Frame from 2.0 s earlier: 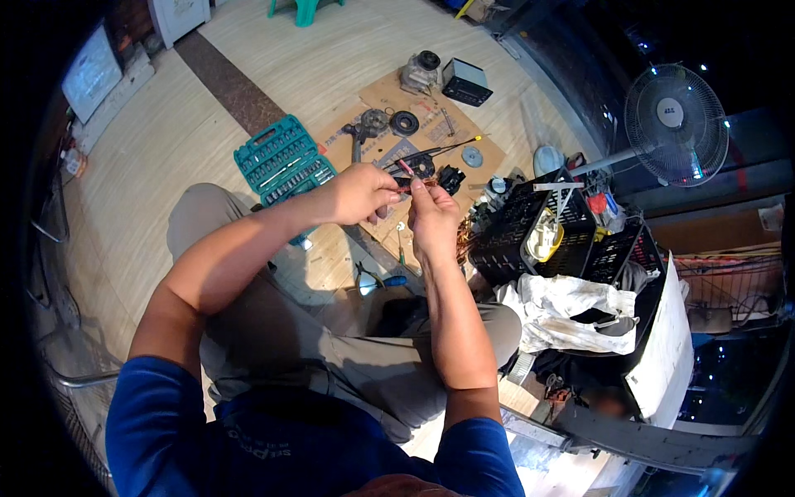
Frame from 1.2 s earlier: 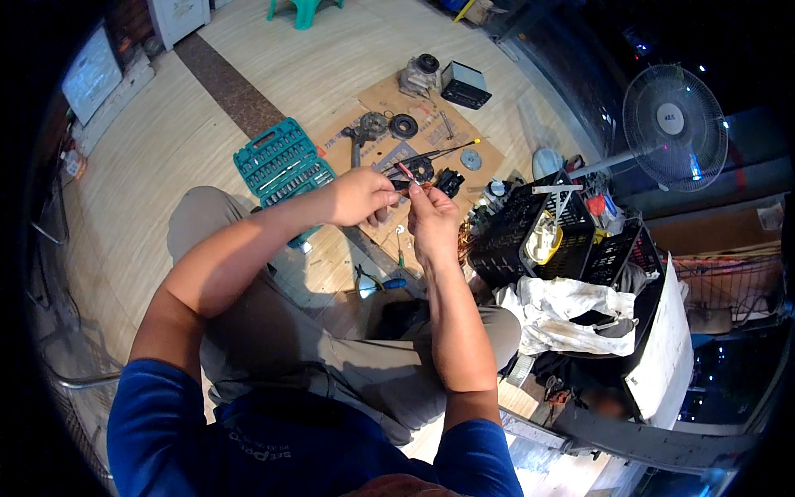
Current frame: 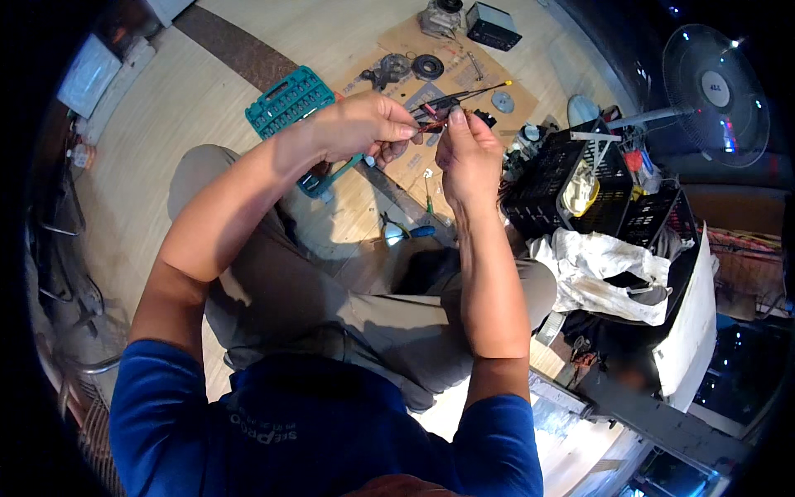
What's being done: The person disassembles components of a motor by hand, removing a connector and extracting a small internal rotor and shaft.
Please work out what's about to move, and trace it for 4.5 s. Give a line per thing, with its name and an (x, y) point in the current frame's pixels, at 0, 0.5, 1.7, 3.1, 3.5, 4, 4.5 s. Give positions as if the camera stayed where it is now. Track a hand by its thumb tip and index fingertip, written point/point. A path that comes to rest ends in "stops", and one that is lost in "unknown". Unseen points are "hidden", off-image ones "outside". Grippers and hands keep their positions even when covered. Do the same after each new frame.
copper wire piece: (431, 127) (426, 123) hidden (395, 166) (389, 167) (396, 162) (396, 163)
small black plastic connector: (443, 123) (431, 123) hidden hidden (393, 162) stops
left hand: (415, 129)/(417, 144) (417, 131)/(419, 140) (381, 117)/(379, 108) (378, 170)/(383, 161) (382, 167)/(381, 176) (391, 163)/(392, 172) (389, 163)/(387, 163)
right hand: (456, 109)/(442, 117) (439, 113)/(427, 122) (405, 113)/(400, 124) (410, 160)/(407, 169) (401, 159)/(397, 162) (409, 152)/(401, 159) (410, 151)/(405, 162)

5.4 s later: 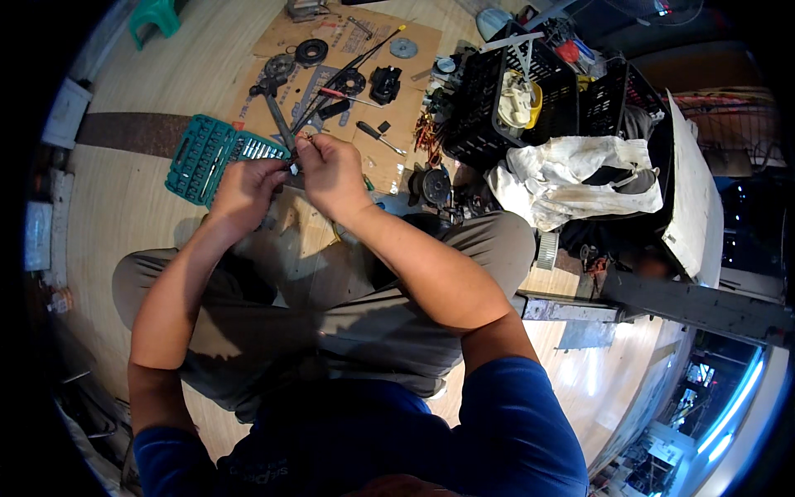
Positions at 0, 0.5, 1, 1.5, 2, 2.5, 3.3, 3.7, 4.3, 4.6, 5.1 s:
copper wire piece: (293, 166) (299, 156) (296, 147) (298, 147) (306, 142) (300, 154) (310, 132) (312, 134) (281, 156) stops
small black plastic connector: (294, 166) (300, 161) (302, 145) (300, 143) (300, 145) (300, 147) (299, 147) (299, 149) hidden hidden hidden
left hand: (280, 171)/(285, 167) (287, 172)/(286, 176) (283, 168)/(276, 164) (288, 169)/(297, 182) (296, 169)/(300, 181) (298, 166)/(297, 174) (294, 167)/(301, 179) (298, 168)/(297, 173) (284, 168)/(288, 162) (286, 165)/(282, 164) (281, 159)/(281, 164)
right hand: (299, 144)/(302, 156) (307, 132)/(300, 146) (308, 136)/(306, 149) (304, 137)/(296, 144) (301, 142)/(295, 150) (302, 144)/(303, 156) (301, 146)/(300, 154) (298, 148)/(299, 152) (281, 186)/(284, 183) (279, 177)/(285, 176) (280, 176)/(286, 173)

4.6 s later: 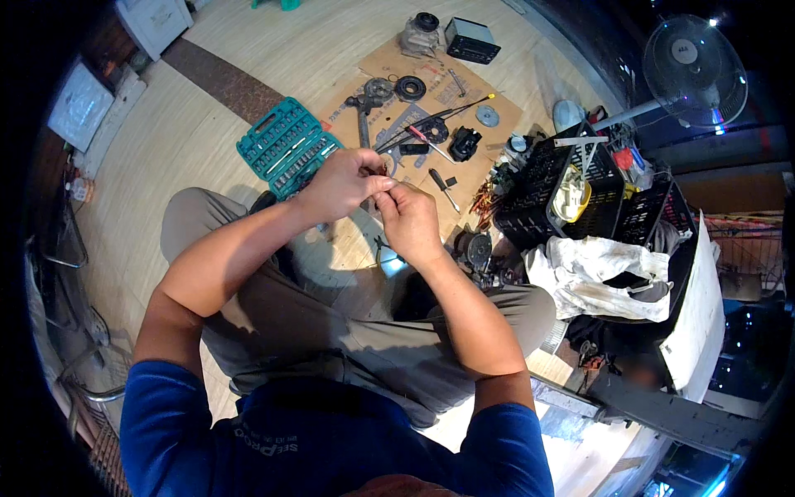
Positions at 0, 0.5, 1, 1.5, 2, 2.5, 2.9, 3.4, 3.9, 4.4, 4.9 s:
left hand: (388, 183)/(383, 181) (384, 176)/(379, 180) (385, 168)/(388, 172) (384, 171)/(383, 172) (380, 168)/(376, 171) (385, 165)/(383, 172) (387, 167)/(389, 170) (385, 166)/(383, 169) (377, 171)/(377, 172) (382, 178)/(378, 181) (381, 171)/(382, 167)

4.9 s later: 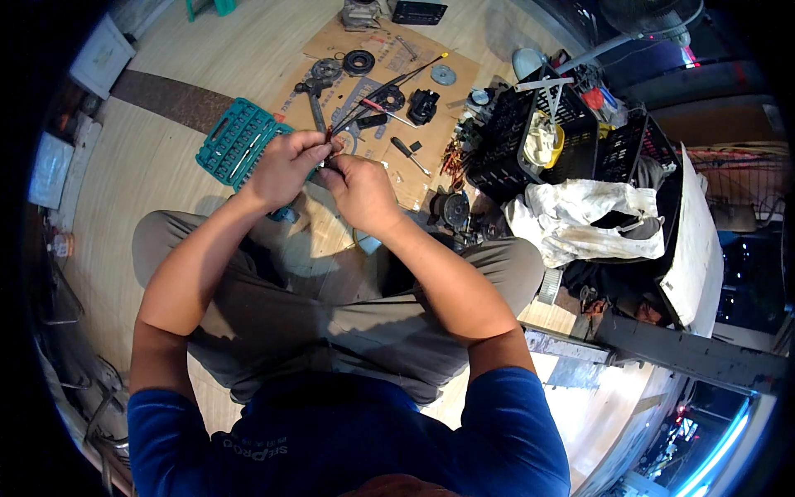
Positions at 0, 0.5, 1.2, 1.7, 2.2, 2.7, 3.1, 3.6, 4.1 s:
copper wire piece: (328, 137) (325, 136) (328, 136) (327, 140) (328, 140) (333, 140) (345, 149) (342, 140) (333, 168)
small black plastic connector: (324, 163) (325, 164) (326, 167) (328, 168) (331, 168) (341, 167) (350, 163) (390, 137) (339, 168)
left hand: (328, 148)/(330, 144) (332, 148)/(334, 148) (336, 151)/(331, 153) (334, 154)/(331, 156) (330, 155)/(330, 157) (328, 165)/(330, 156) (328, 167)/(330, 160) (331, 163)/(334, 155) (330, 181)/(331, 174)
right hand: (325, 176)/(331, 171) (325, 176)/(330, 170) (325, 177)/(331, 176) (325, 178)/(329, 171) (331, 180)/(336, 173) (342, 169)/(349, 168) (350, 170)/(356, 167) (367, 152)/(378, 122) (341, 174)/(340, 159)

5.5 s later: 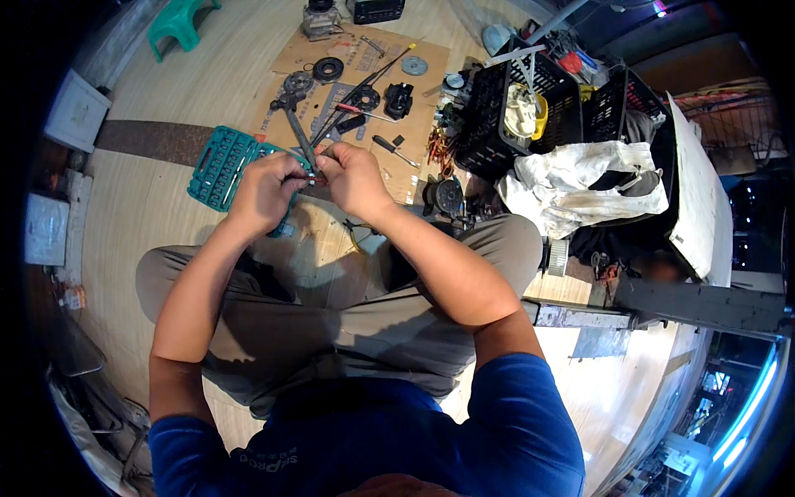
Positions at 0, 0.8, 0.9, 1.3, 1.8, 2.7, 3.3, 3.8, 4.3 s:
copper wire piece: (312, 178) (303, 173) (299, 173) (300, 172) (294, 168) (289, 158) (291, 157) (285, 160) (294, 160)
left hand: (302, 178)/(301, 172) (294, 174)/(295, 176) (293, 177)/(295, 180) (288, 165)/(289, 165) (277, 165)/(278, 167) (275, 157)/(277, 156) (277, 148)/(284, 161) (271, 151)/(278, 149) (279, 148)/(289, 162)
right hand: (318, 163)/(323, 165) (315, 167)/(318, 167) (314, 169)/(317, 168) (311, 164)/(315, 167) (303, 163)/(311, 168) (307, 164)/(309, 160) (306, 165)/(307, 158) (299, 162)/(299, 164) (317, 163)/(318, 155)

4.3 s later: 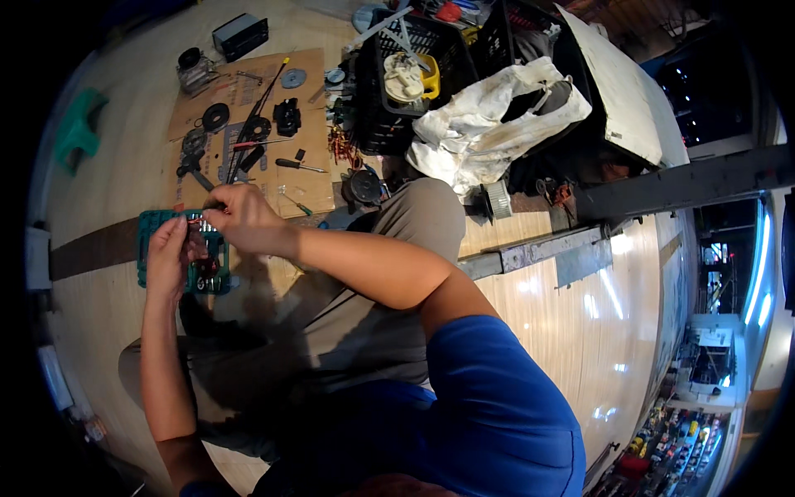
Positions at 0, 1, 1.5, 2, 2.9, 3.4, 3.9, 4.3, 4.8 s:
copper wire piece: (195, 221) (196, 225) (190, 235) (186, 239) (170, 220) (194, 225) (215, 221) (224, 207) (213, 214)
small black plastic connector: hidden (209, 221) (201, 230) (195, 236) (383, 84) (466, 91) hidden hidden hidden
yellow plastic container: (429, 76) (429, 76) (429, 76) (429, 76) (429, 76) (429, 76) (429, 76) (438, 65) (435, 49)
left hand: (180, 216)/(194, 224) (187, 226)/(194, 222) (174, 227)/(188, 223) (169, 225)/(184, 228) (151, 210)/(166, 207) (184, 210)/(193, 215) (195, 222)/(202, 233) (211, 208)/(219, 215) (206, 206)/(215, 217)
right hand: (212, 216)/(212, 207) (209, 219)/(200, 215) (203, 226)/(199, 232) (197, 233)/(200, 246) (370, 75)/(367, 81) (464, 80)/(461, 84) (434, 89)/(434, 95) (423, 97)/(421, 100) (451, 53)/(464, 53)

